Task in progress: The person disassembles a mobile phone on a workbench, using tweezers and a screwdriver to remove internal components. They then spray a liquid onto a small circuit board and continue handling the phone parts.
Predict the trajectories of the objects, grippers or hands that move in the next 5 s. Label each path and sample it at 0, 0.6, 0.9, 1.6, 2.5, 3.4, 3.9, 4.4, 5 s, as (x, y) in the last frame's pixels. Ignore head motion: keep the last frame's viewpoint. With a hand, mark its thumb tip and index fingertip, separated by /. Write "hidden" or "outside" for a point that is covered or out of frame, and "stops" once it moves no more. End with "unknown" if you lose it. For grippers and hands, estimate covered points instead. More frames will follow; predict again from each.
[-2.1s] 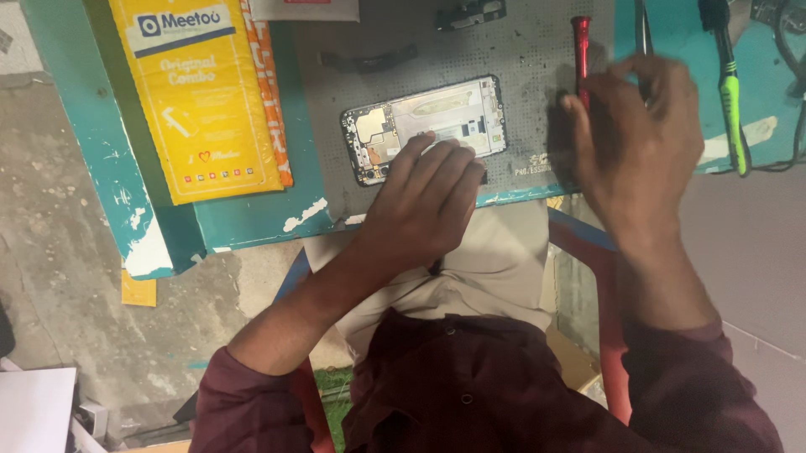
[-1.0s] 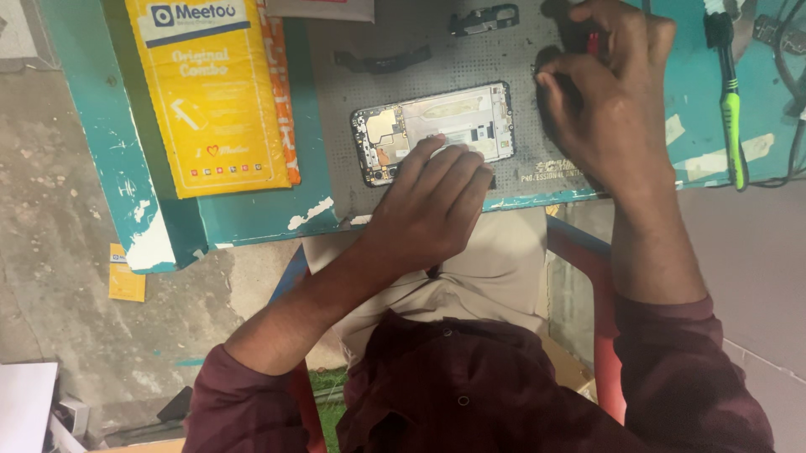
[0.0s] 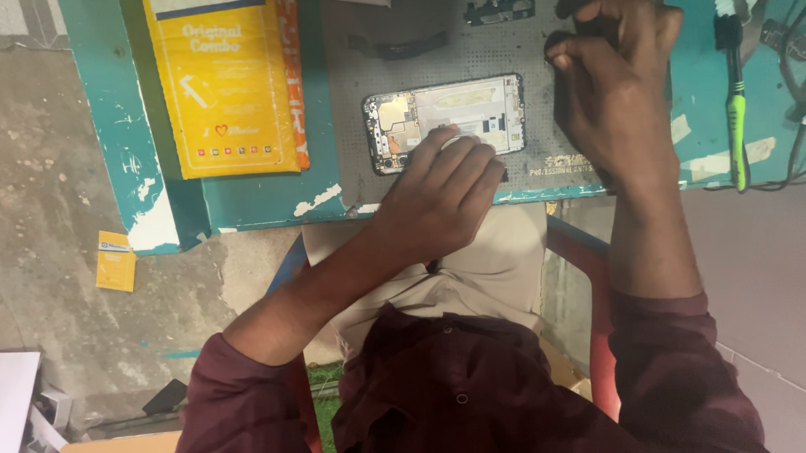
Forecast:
right hand: (567, 74)/(560, 61) (570, 76)/(564, 63) (574, 79)/(574, 63) (541, 39)/(545, 32) (536, 61)/(533, 39) (577, 66)/(582, 45) (564, 69)/(565, 57) (547, 32)/(544, 24) (588, 38)/(583, 22)

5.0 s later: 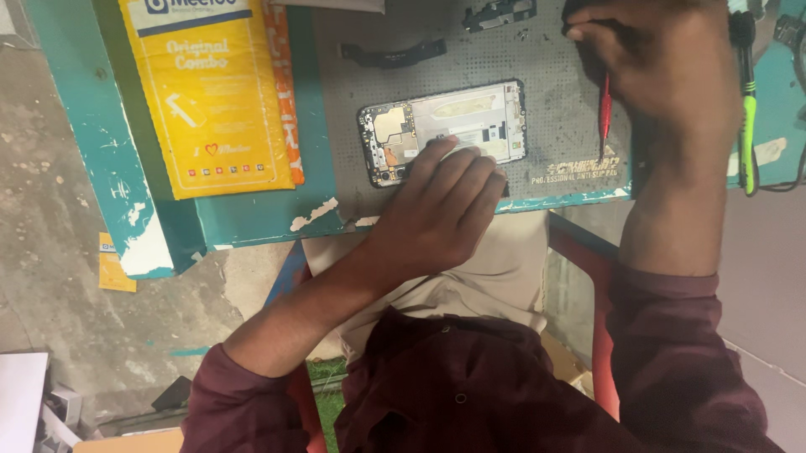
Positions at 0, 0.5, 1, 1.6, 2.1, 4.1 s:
left hand: (493, 188)/(493, 173) (488, 200)/(496, 184) (483, 204)/(499, 180) (492, 198)/(509, 177) (485, 207)/(501, 183) (420, 154)/(413, 147)

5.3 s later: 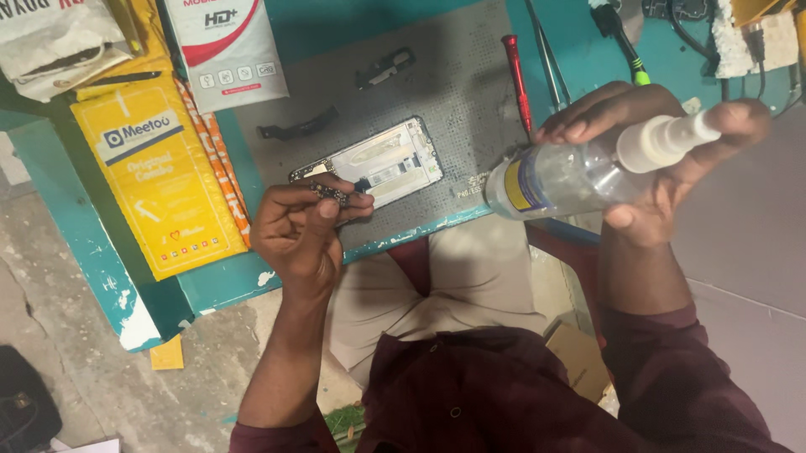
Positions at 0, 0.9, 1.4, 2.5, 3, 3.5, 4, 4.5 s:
small dark circuit board: (330, 193) (382, 202) (396, 203) (397, 206) (401, 206) (403, 201) (390, 201) (389, 202)
clear spray bottle with white nozzle: (592, 170) (540, 234) (433, 237) stops
left hand: (328, 200)/(316, 194) (380, 209)/(384, 192) (390, 209)/(389, 191) (390, 210)/(394, 192) (392, 210)/(396, 194) (394, 208)/(399, 190) (390, 208)/(390, 193) (384, 206)/(386, 190)
right hand: (595, 204)/(712, 110) (512, 245)/(538, 217) (419, 265)/(405, 195) (419, 267)/(403, 201) (414, 262)/(403, 199) (416, 259)/(406, 195) (422, 269)/(407, 199) (416, 262)/(405, 199)

